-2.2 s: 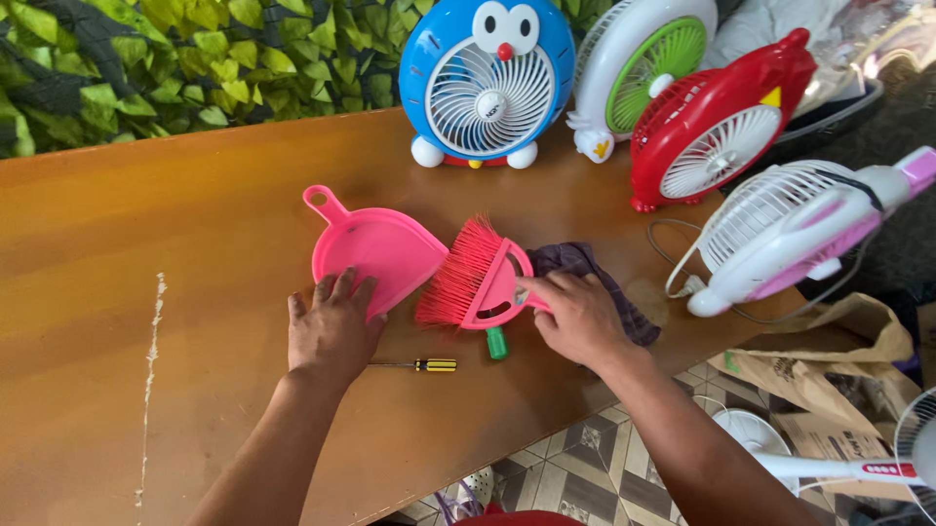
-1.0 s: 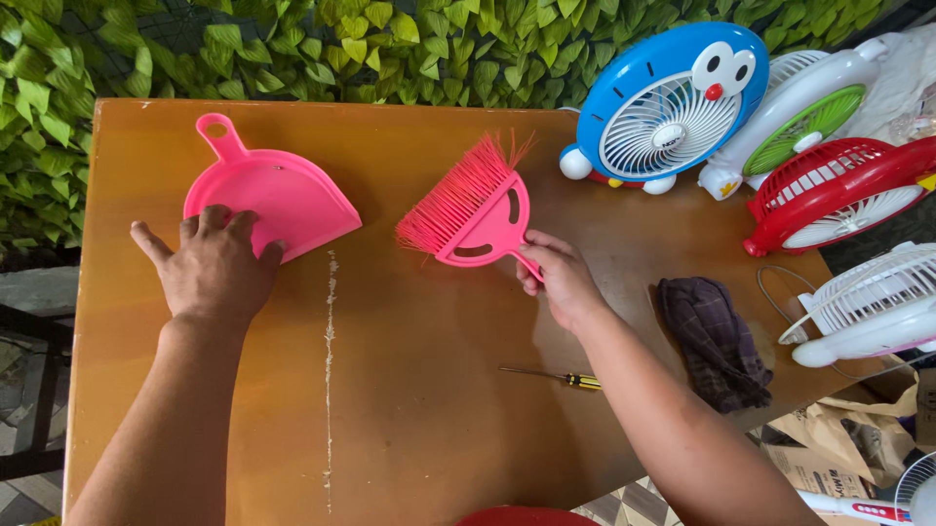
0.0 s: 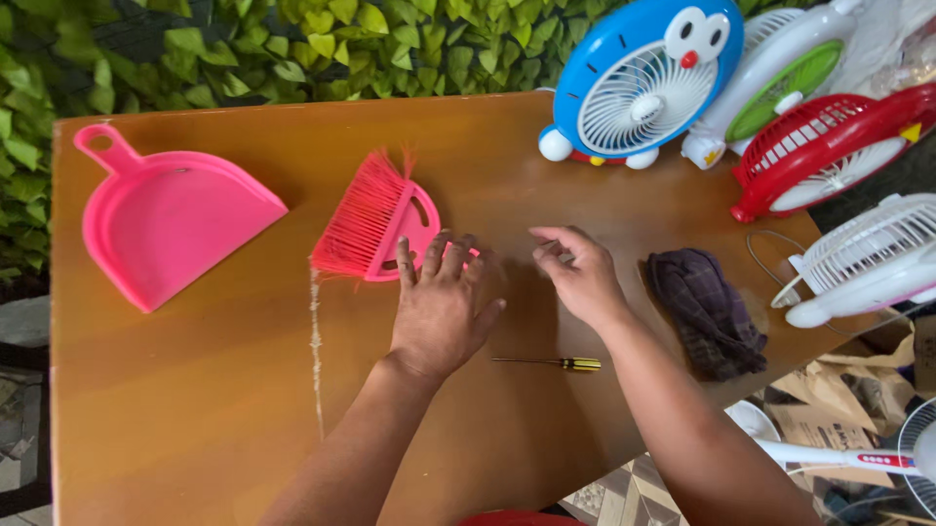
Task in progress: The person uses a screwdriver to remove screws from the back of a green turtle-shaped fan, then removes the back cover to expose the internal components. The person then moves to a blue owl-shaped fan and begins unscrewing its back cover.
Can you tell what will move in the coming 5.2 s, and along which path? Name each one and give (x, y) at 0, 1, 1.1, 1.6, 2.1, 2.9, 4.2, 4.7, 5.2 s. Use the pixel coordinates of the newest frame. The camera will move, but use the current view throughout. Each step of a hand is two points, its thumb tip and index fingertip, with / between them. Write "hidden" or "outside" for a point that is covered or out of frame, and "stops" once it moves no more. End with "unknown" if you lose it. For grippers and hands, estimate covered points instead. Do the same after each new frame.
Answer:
blue cartoon desk fan: (646, 85) (636, 84) (642, 82) (692, 127) (697, 254) outside (433, 403) (439, 409) (439, 409)
left hand: (497, 306)/(484, 250) (676, 137)/(660, 72) (674, 138)/(655, 74) (670, 178)/(739, 75) (694, 322)/(753, 260) outside (357, 506)/(360, 488) (573, 300)/(533, 300) (600, 229)/(584, 227)
right hand: (538, 253)/(535, 230) (685, 75)/(701, 44) (690, 75)/(705, 47) (718, 159)/(753, 114) (781, 249)/(724, 233) (425, 223)/(431, 196) (730, 270)/(698, 259) (660, 257)/(627, 249) (583, 267)/(567, 271)

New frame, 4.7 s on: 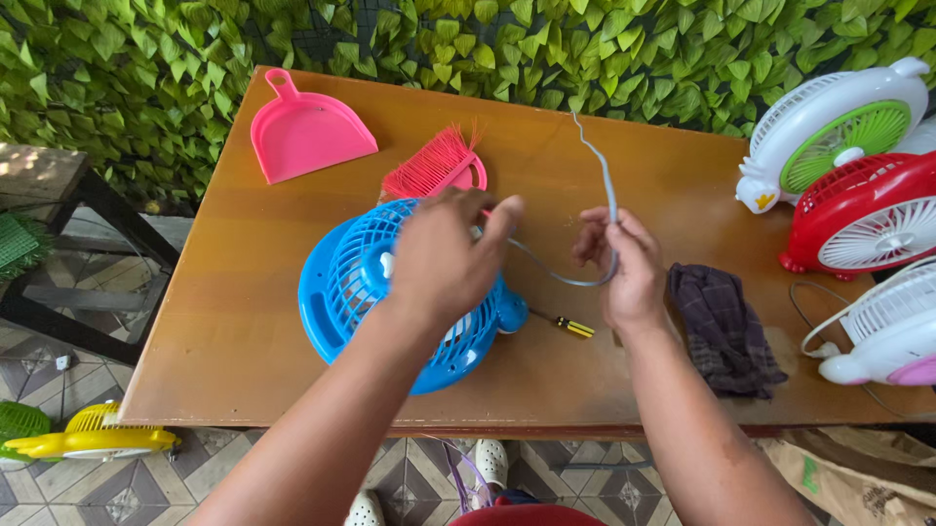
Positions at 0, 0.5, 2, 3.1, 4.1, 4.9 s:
yellow and black screwdriver: (566, 323) (566, 323) (566, 323) (597, 299) (563, 266) (533, 281)
left hand: (505, 212)/(486, 221) (581, 206)/(571, 206) (611, 234)/(601, 236) (498, 319)/(486, 241) (491, 332)/(493, 255) (487, 328)/(490, 255)
right hand: (617, 227)/(591, 217) (573, 253)/(560, 256) (684, 220)/(692, 198) (612, 301)/(611, 295) (567, 266)/(567, 259) (537, 270)/(527, 249)

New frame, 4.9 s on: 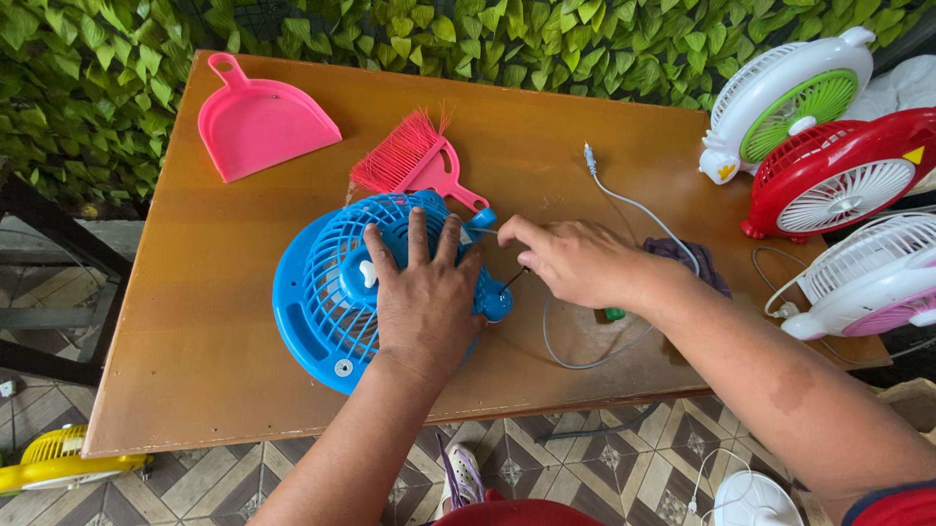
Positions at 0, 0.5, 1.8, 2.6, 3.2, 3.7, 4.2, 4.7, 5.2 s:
blue cartoon desk fan: (380, 289) (384, 292) (378, 298) (363, 295) (381, 290) (397, 305) (380, 306) stops
yellow and black screwdriver: (521, 272) (527, 274) (528, 270) (523, 275) (536, 267) (542, 264) (525, 259) (571, 284) (529, 330)
left hand: (475, 324)/(473, 248) (482, 325)/(475, 245) (473, 297)/(473, 227) (463, 299)/(455, 244) (483, 289)/(471, 212) (501, 292)/(493, 213) (482, 297)/(462, 232) stops
right hand: (524, 260)/(511, 239) (526, 262)/(477, 250) (508, 282)/(474, 240) (499, 282)/(482, 216) (527, 275)/(504, 237) (532, 270)/(520, 250) (516, 273)/(513, 248) (565, 272)/(569, 280) (515, 328)/(525, 328)

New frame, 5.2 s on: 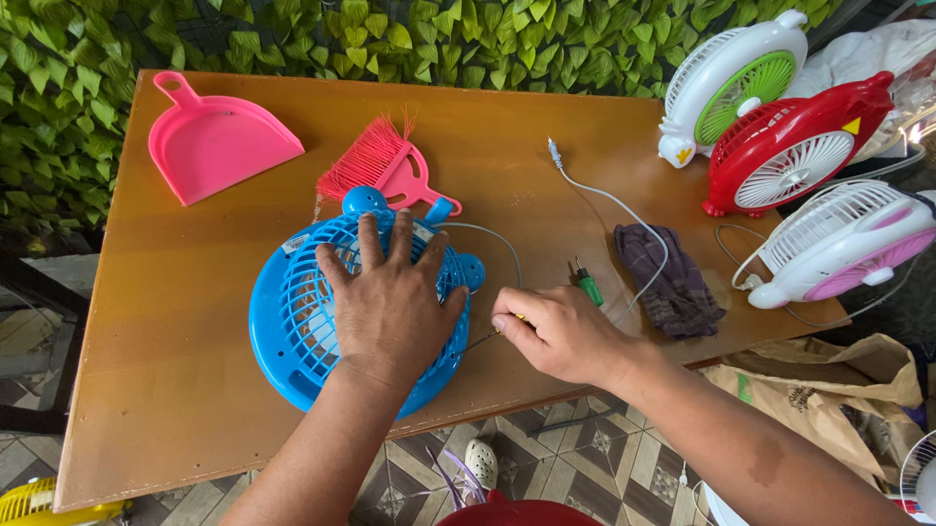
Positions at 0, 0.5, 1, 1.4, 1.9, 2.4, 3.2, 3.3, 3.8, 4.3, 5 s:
blue cartoon desk fan: (361, 311) (356, 314) (336, 309) (318, 303) (359, 306) (366, 304) (325, 281) (324, 284) (327, 284) (327, 287) (326, 293)
yellow and black screwdriver: (509, 323) (473, 342) (463, 328) (465, 333) (482, 337) (487, 338) (465, 316) (459, 336) (472, 325) (481, 331) (520, 362)
left hand: (460, 294)/(436, 231) (446, 309)/(433, 234) (428, 307)/(422, 231) (424, 306)/(419, 254) (447, 314)/(452, 237) (449, 316)/(449, 219) (416, 301)/(431, 232) (411, 307)/(427, 236) (414, 309)/(439, 255) (417, 312)/(441, 255) (416, 324)/(433, 248)
right hand: (495, 322)/(504, 321) (482, 331)/(497, 324) (459, 336)/(443, 306) (471, 326)/(463, 293) (491, 325)/(469, 283) (496, 328)/(479, 306) (454, 330)/(441, 275) (478, 336)/(485, 310) (468, 334)/(446, 290) (482, 353)/(475, 301) (517, 372)/(515, 364)

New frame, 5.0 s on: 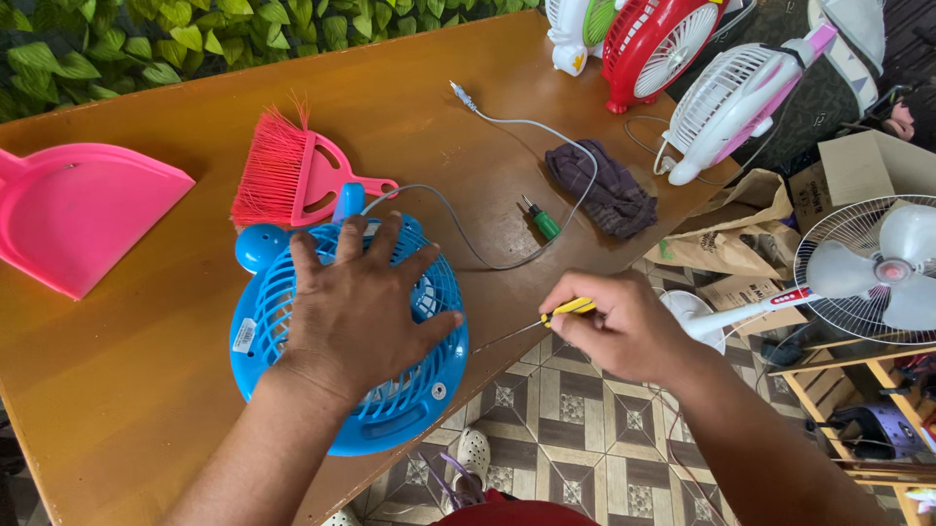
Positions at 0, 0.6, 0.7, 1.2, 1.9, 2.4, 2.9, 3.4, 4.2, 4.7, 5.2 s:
blue cartoon desk fan: (348, 329) (342, 330) (338, 330) (332, 327) (336, 323) (340, 321) (338, 322) (346, 315) (368, 301) (349, 309) (349, 308)
yellow and black screwdriver: (553, 314) (461, 374) (473, 364) (466, 377) (458, 379) (476, 372) (467, 376) (461, 366) (462, 366) (462, 366) (455, 370)
left hand: (451, 321)/(431, 242) (446, 327)/(431, 240) (442, 326)/(428, 245) (438, 328)/(423, 244) (437, 306)/(431, 236) (438, 306)/(425, 253) (436, 309)/(430, 257) (440, 303)/(456, 238) (427, 302)/(441, 246) (428, 295)/(436, 254) (437, 299)/(442, 254)
right hand: (555, 324)/(548, 317) (471, 359)/(494, 359) (475, 349)/(494, 351) (482, 377)/(443, 370) (471, 385)/(471, 357) (479, 387)/(437, 350) (470, 371)/(454, 336) (467, 343)/(469, 330) (485, 367)/(468, 338) (485, 366)/(459, 320) (473, 361)/(475, 322)

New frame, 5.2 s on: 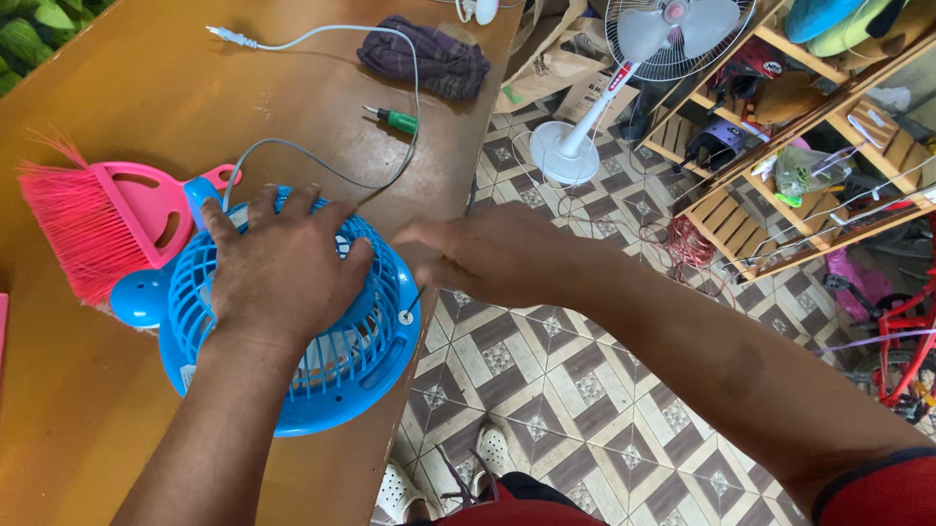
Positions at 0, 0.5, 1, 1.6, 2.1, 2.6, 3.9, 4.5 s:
blue cartoon desk fan: (287, 307) (285, 310) (291, 308) (289, 313) (263, 314) (277, 317) (270, 320) (267, 323)
yellow and black screwdriver: (418, 297) (431, 292) (435, 293) (411, 358) (323, 396) (336, 397) (315, 421) (320, 414)
left hand: (363, 248)/(341, 207) (366, 250)/(345, 211) (369, 252)/(349, 206) (367, 282)/(347, 223) (359, 280)/(343, 229) (365, 278)/(357, 231) (361, 277)/(352, 235) (368, 276)/(359, 201)
right hand: (429, 279)/(409, 246) (445, 281)/(411, 260) (453, 287)/(398, 275) (433, 336)/(437, 329) (339, 379)/(350, 366) (345, 385)/(349, 368) (370, 405)/(265, 416) (366, 401)/(290, 400)

